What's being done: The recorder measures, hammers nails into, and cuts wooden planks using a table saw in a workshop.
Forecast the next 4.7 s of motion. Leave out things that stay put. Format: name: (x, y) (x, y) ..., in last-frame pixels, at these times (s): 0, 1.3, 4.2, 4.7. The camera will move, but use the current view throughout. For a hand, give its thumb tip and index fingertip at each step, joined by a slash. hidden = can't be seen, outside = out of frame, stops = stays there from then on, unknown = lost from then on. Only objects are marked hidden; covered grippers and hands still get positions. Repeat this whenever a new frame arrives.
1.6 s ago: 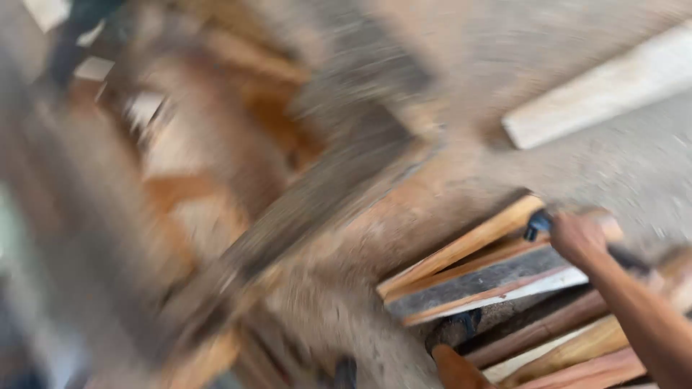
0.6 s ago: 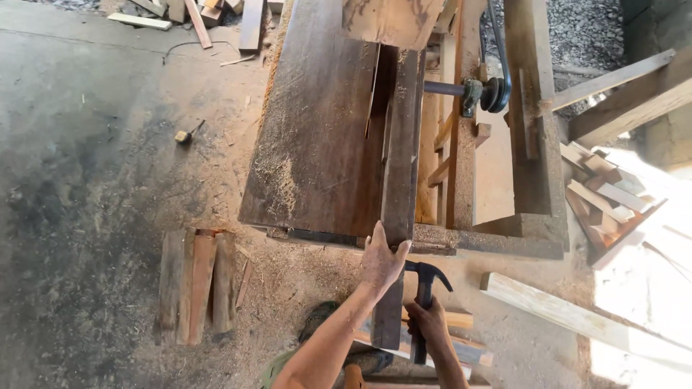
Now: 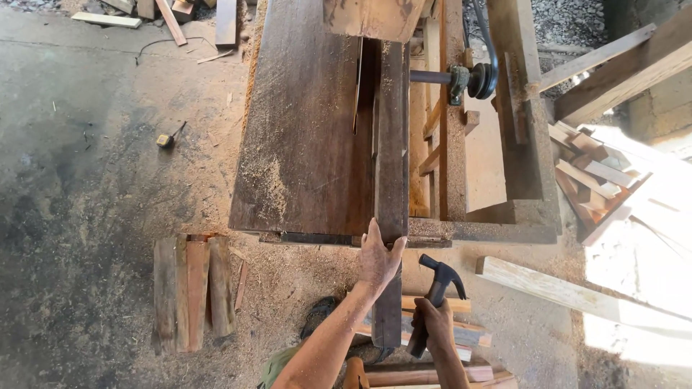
black claw hammer: (432, 299) (421, 308) outside outside
right hand: (416, 300)/(423, 300) (411, 311)/(421, 304) outside outside

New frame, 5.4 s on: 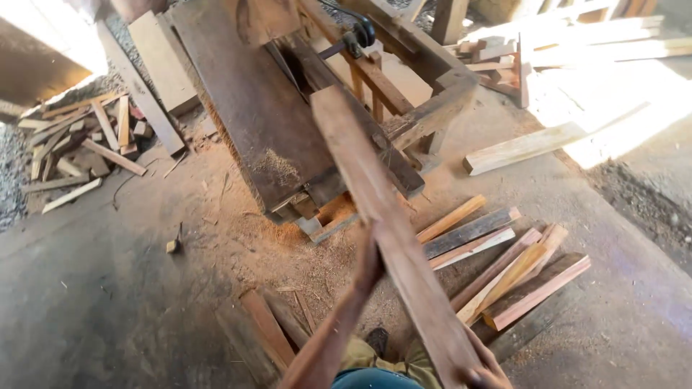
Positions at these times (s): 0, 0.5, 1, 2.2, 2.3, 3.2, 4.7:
thick wooden plank with one rough bark side: (391, 232) (347, 185) (348, 157) (315, 123) (312, 118) (294, 94) (284, 82)
left hand: (373, 215)/(372, 207) (310, 185)/(323, 179) (321, 169)/(313, 156) (305, 128)/(303, 137) (304, 126)/(300, 135) (279, 87)/(279, 95) (260, 44)/(259, 51)
right hand: (470, 361)/(466, 326) (393, 238)/(377, 210) (410, 188)/(386, 172) (359, 186)/(358, 191) (356, 183)/(355, 186) (324, 139)/(326, 145) (321, 163)/(328, 151)

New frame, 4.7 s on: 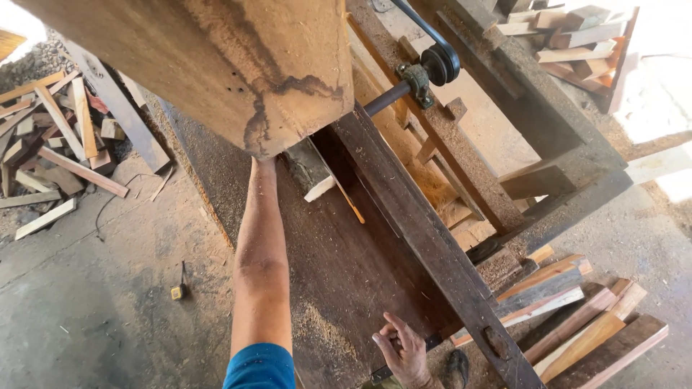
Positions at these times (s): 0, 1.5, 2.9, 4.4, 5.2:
thick wooden plank with one rough bark side: (303, 162) outside outside (356, 267) (331, 226)
left hand: (261, 112)/(258, 110) outside outside/(408, 387) (357, 269)/(331, 256) (322, 211)/(299, 205)
right hand: (377, 337)/(385, 312) outside outside (410, 387)/(434, 343) (373, 330)/(394, 284)

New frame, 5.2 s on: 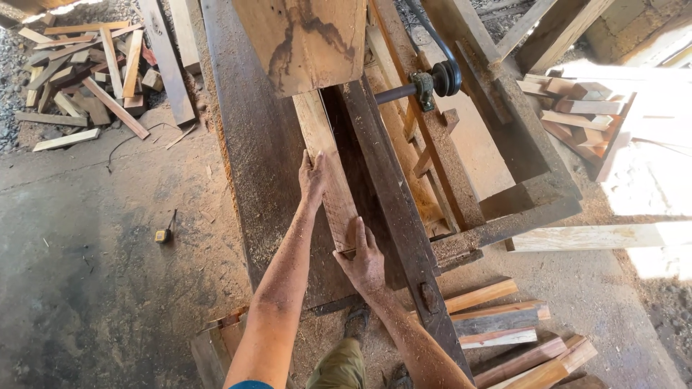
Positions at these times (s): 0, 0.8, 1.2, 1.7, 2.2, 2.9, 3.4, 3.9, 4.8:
thick wooden plank with one rough bark side: (325, 162) (329, 204) (337, 296) (303, 300) (373, 326) (388, 302) (381, 281) (376, 270) (376, 261)
left hand: (322, 152)/(304, 148) (342, 246)/(321, 229) (333, 328)/(348, 306) (283, 315)/(319, 296) (385, 374)/(368, 351) (373, 252)/(348, 237) (363, 228)/(354, 216) (362, 224)/(345, 209) (361, 218)/(341, 203)
right hand: (335, 254)/(363, 216) (350, 320)/(372, 286) outside outside outside outside outside/(420, 384) outside/(415, 370) outside/(414, 362)

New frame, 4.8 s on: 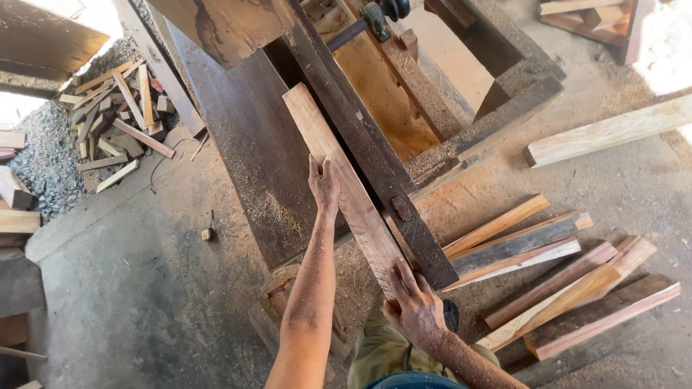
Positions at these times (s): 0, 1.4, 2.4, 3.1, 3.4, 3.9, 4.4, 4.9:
thick wooden plank with one rough bark side: (346, 192) (346, 184) (342, 174) (341, 168) (340, 166) (336, 160) stops
left hand: (328, 160)/(312, 153) (328, 158)/(311, 152) (326, 148)/(308, 143) (322, 139)/(309, 132) (321, 137)/(309, 130) (319, 134)/(314, 129) (345, 163)/(320, 163) (344, 163)/(322, 163)
right hand: (388, 302)/(394, 270) (386, 291)/(390, 274) (382, 277)/(384, 260) (379, 267)/(381, 250) (376, 264)/(379, 247) (373, 260)/(375, 241) (372, 257)/(371, 238) (370, 256)/(370, 237)

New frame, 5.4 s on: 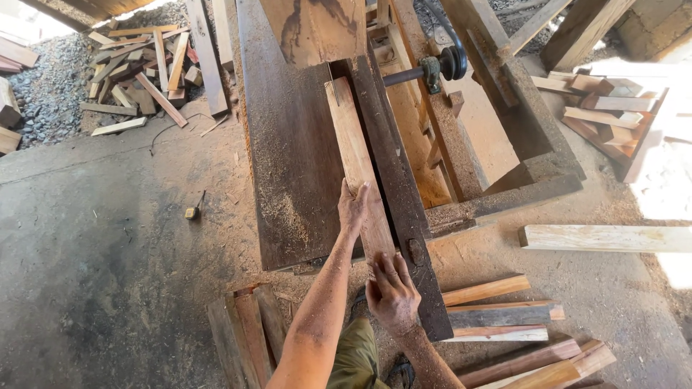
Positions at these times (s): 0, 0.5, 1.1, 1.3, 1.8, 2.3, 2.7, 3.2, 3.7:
thick wooden plank with one rough bark side: (359, 173) (358, 169) (357, 162) (357, 160) (358, 157) (357, 152) (355, 147) (353, 142) (350, 133)
left hand: (366, 183)/(343, 177) (364, 178)/(351, 170) (363, 173)/(347, 165) (363, 171)/(341, 165) (363, 167)/(354, 158) (362, 163)/(342, 158) (361, 158)/(344, 152) (358, 149)/(343, 142) (373, 188)/(345, 177)
right hand: (372, 278)/(377, 261) (370, 272)/(375, 254) (368, 265)/(372, 247) (367, 262)/(371, 243) (366, 263)/(374, 240) (368, 256)/(371, 234) (366, 250)/(370, 228) (363, 239)/(367, 216) (356, 238)/(362, 212)

